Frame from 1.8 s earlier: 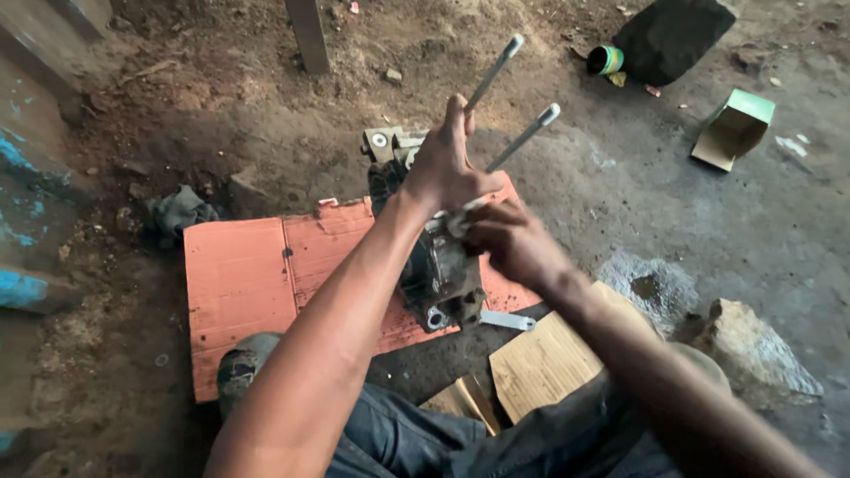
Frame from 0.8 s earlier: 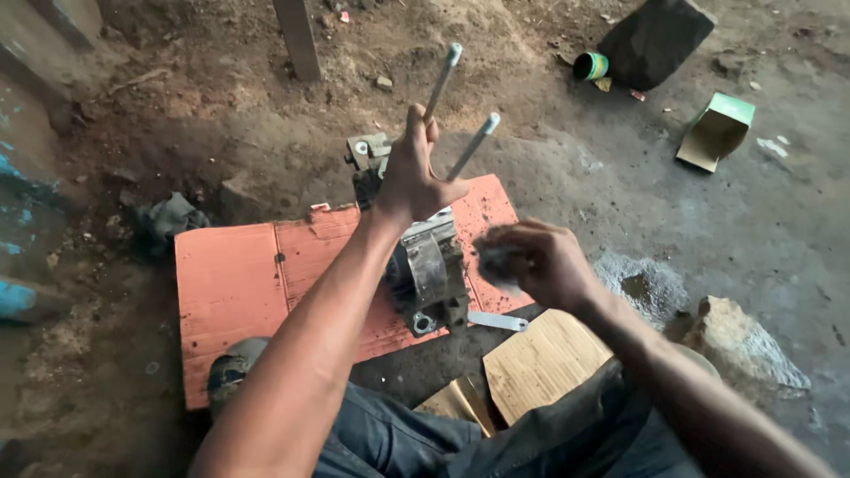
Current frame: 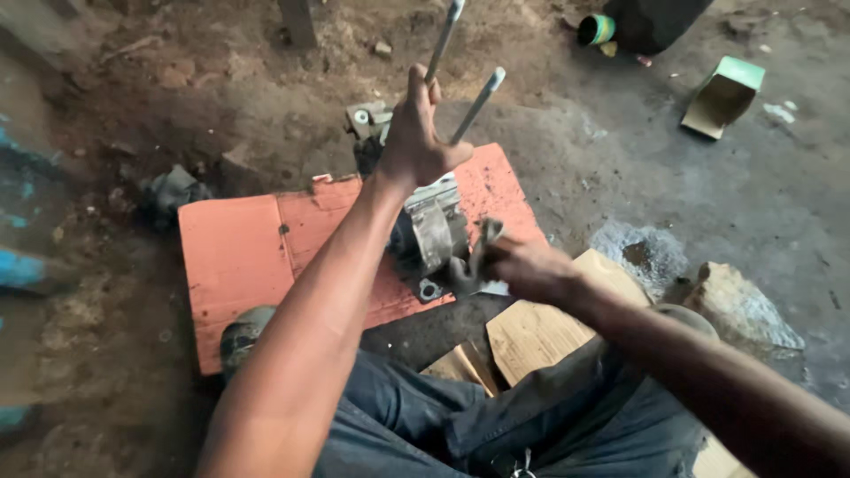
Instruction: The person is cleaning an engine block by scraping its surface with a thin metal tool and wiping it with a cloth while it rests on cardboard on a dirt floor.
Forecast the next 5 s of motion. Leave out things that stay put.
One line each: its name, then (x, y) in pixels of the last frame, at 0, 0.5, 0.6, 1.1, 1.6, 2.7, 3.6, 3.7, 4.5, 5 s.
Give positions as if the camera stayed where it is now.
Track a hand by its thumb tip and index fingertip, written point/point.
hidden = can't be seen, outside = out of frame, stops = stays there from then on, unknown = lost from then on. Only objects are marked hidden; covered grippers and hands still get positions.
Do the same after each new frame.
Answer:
metal engine block with long studs: (417, 202) (416, 212) (414, 207) (409, 207) (407, 209) (413, 212) (401, 238) (401, 235) (404, 220) (400, 223)
dirty grey cloth: (475, 259) (533, 197) (481, 218) (446, 229) (439, 226) (531, 219) (544, 214) stops
thin flat metal scraper: (494, 288) (494, 288) (494, 288) (494, 288) (494, 288) (494, 288) (513, 219) (518, 200) (508, 153) (511, 156)
left hand: (464, 144)/(431, 97) (462, 152)/(420, 87) (458, 148)/(420, 104) (454, 146)/(419, 106) (453, 151)/(418, 108) (440, 145)/(414, 101) (440, 162)/(383, 141) (445, 161)/(378, 139) (448, 157)/(381, 142) (445, 165)/(379, 148)
right hand: (503, 287)/(476, 282) (526, 207)/(504, 195) (504, 232)/(484, 212) (471, 242)/(446, 218) (472, 248)/(439, 233) (520, 253)/(499, 241) (530, 230)/(522, 224) (533, 208)/(523, 193) (543, 72)/(527, 115) (530, 70)/(523, 119)

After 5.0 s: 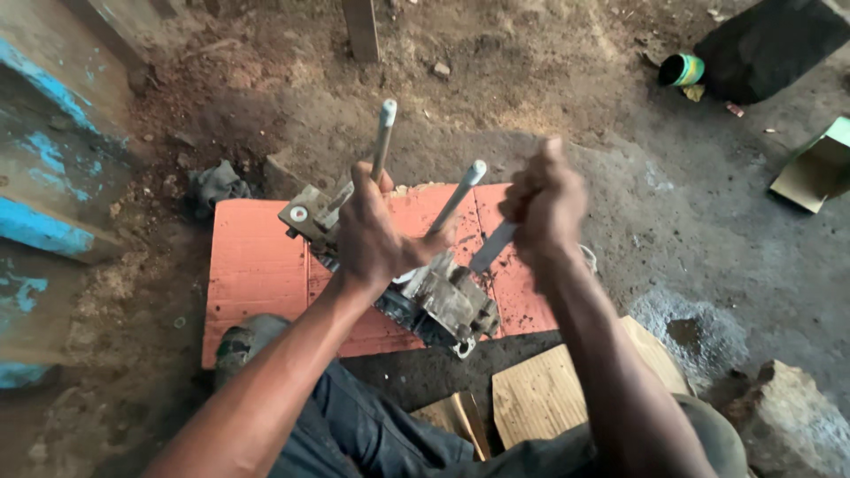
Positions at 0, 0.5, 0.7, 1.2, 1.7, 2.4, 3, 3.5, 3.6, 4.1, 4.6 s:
metal engine block with long studs: (393, 271) (392, 273) (392, 273) (387, 275) (377, 276) (370, 277) (389, 279) (392, 276) (393, 274) (389, 265) (382, 269)
thin flat metal scraper: (498, 242) (513, 241) (501, 253) (490, 253) (475, 245) (470, 253) (548, 286) (499, 294) (495, 292) (481, 293) (463, 313)
left hand: (451, 218)/(387, 189) (452, 217)/(383, 189) (451, 213)/(383, 185) (455, 208)/(387, 183) (455, 224)/(388, 189) (456, 222)/(386, 180) (447, 199)/(395, 147) (447, 191)/(398, 148) (447, 193)/(403, 154) (446, 185)/(406, 149) (453, 184)/(406, 145)
right hand: (566, 128)/(549, 180) (595, 139)/(582, 194) (585, 161)/(579, 203) (552, 171)/(531, 207) (518, 141)/(494, 188) (517, 155)/(502, 200) (606, 229)/(563, 241) (585, 196)/(544, 225) (570, 197)/(532, 224) (567, 191)/(533, 225) (543, 189)/(513, 225)

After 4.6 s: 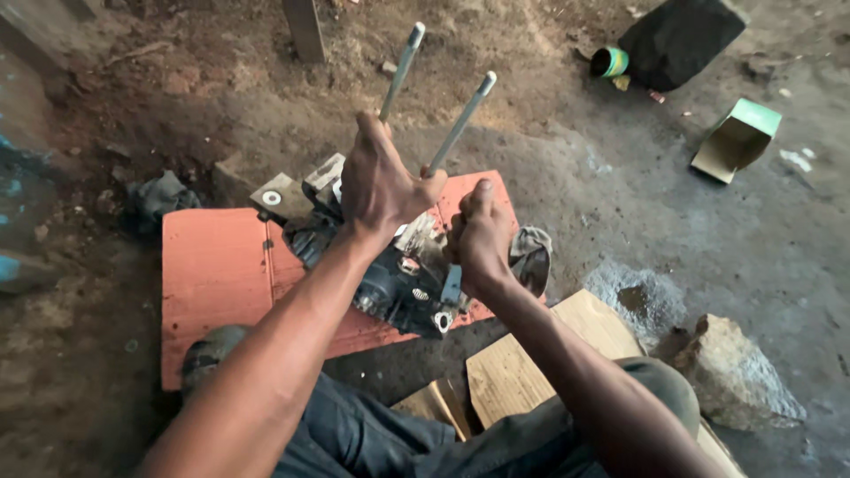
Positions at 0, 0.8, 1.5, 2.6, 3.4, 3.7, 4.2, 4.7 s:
metal engine block with long studs: (368, 250) (358, 246) (355, 241) (361, 245) (354, 240) stops
thin flat metal scraper: (453, 280) (467, 258) (463, 262) (494, 238) (443, 286) (443, 271) stops
left hand: (430, 161)/(382, 125) (420, 169)/(377, 133) (424, 168)/(377, 130) (424, 166)/(377, 128) (428, 165)/(378, 129) (444, 164)/(374, 129) (424, 168)/(378, 133) (446, 169)/(375, 137)
right hand: (513, 161)/(488, 197) (513, 172)/(488, 204) (505, 173)/(489, 207) (551, 178)/(537, 212) (456, 181)/(446, 216) (467, 164)/(458, 205) (460, 178)/(458, 220) (440, 177)/(430, 203)

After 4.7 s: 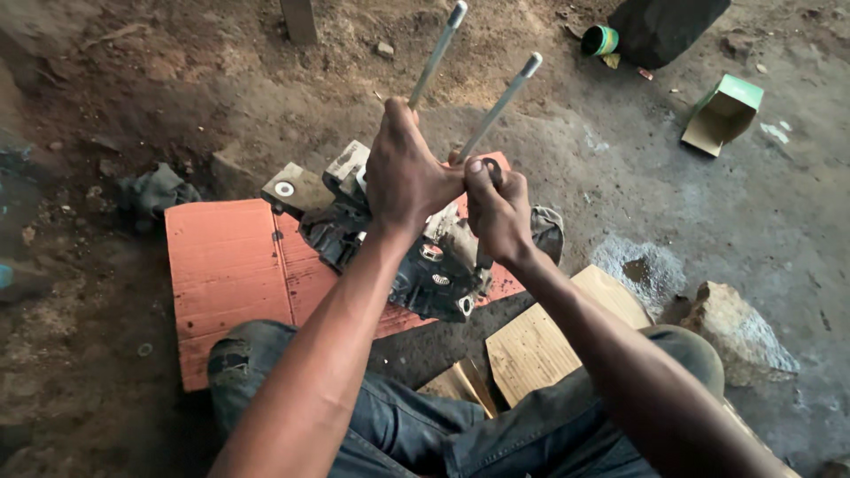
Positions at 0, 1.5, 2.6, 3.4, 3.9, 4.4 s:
metal engine block with long studs: (385, 235) (401, 234) (412, 247) (355, 240) (356, 241) (365, 246)
thin flat metal scraper: (483, 259) (498, 250) (529, 250) (425, 241) (427, 249) (407, 229)
left hand: (484, 156)/(410, 125) (456, 152)/(412, 118) (461, 163)/(421, 122) (283, 117)/(241, 89) (295, 115)/(256, 101) (309, 121)/(264, 106)
right hand: (477, 164)/(464, 191) (542, 158)/(520, 194) (552, 275)/(549, 264) (456, 261)/(441, 241) (438, 256)/(418, 250) (453, 249)/(420, 239)

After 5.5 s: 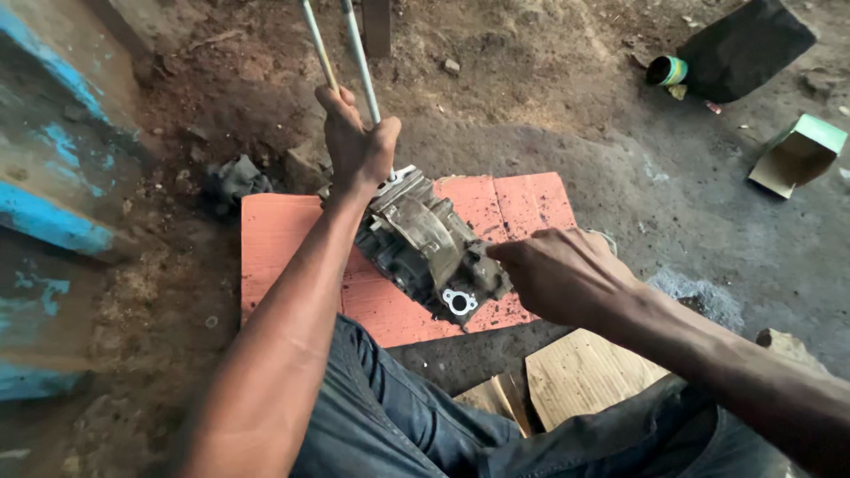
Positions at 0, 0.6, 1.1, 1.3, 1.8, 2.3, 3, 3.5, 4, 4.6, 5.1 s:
thin flat metal scraper: (481, 250) (467, 240) (481, 251) (486, 254) (458, 237) (465, 227) (479, 202) (475, 237) (469, 228) (452, 247) (454, 279)
left hand: (384, 120)/(346, 104) (389, 115)/(348, 96) (391, 119)/(352, 100) (392, 120)/(353, 102) (393, 122)/(355, 102) (390, 123)/(351, 104) (383, 119)/(347, 103) (385, 119)/(346, 102) (381, 118)/(343, 103) (371, 118)/(334, 106) (372, 115)/(329, 102)
right hand: (523, 269)/(488, 249) (520, 271)/(478, 249) (523, 269)/(485, 247) (510, 264)/(479, 248) (491, 264)/(469, 237) (476, 249)/(466, 217) (486, 233)/(482, 207) (471, 237)/(460, 217) (475, 242)/(468, 224) (476, 282)/(459, 248) (481, 296)/(459, 260)

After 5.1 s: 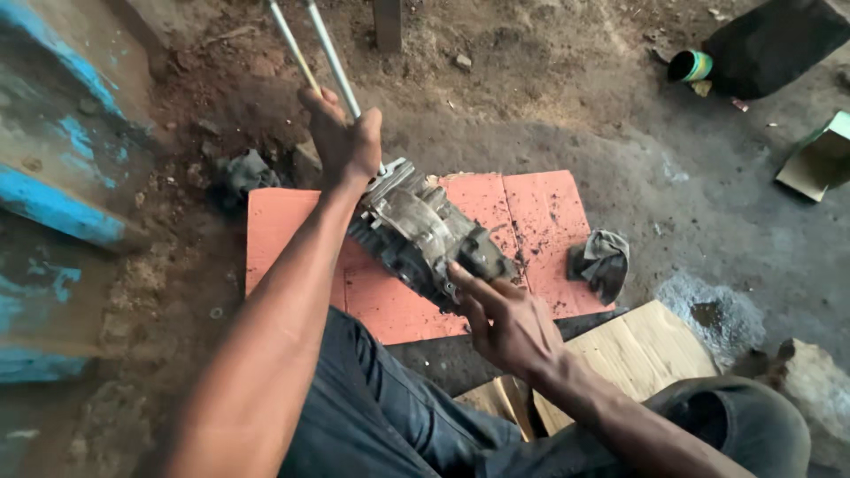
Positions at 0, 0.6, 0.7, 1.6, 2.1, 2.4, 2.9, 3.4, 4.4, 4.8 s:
thin flat metal scraper: (446, 270) (447, 259) (447, 260) (439, 246) (444, 246) (438, 246) (435, 244) (454, 281) (482, 268) (479, 259)
left hand: (370, 99)/(327, 86) (362, 97)/(327, 86) (363, 99)/(328, 88) (363, 98)/(325, 87) (363, 96)/(324, 84) (365, 97)/(325, 87) (359, 99)/(324, 89) (365, 100)/(322, 87) (364, 107)/(317, 96) (351, 131)/(304, 126)
right hand: (472, 287)/(451, 250) (469, 293)/(453, 258) (473, 292)/(455, 258) (455, 275)/(446, 240) (468, 283)/(443, 242) (468, 290)/(444, 246) (463, 284)/(439, 248) (459, 276)/(453, 239) (475, 277)/(475, 254) (485, 270)/(479, 254)

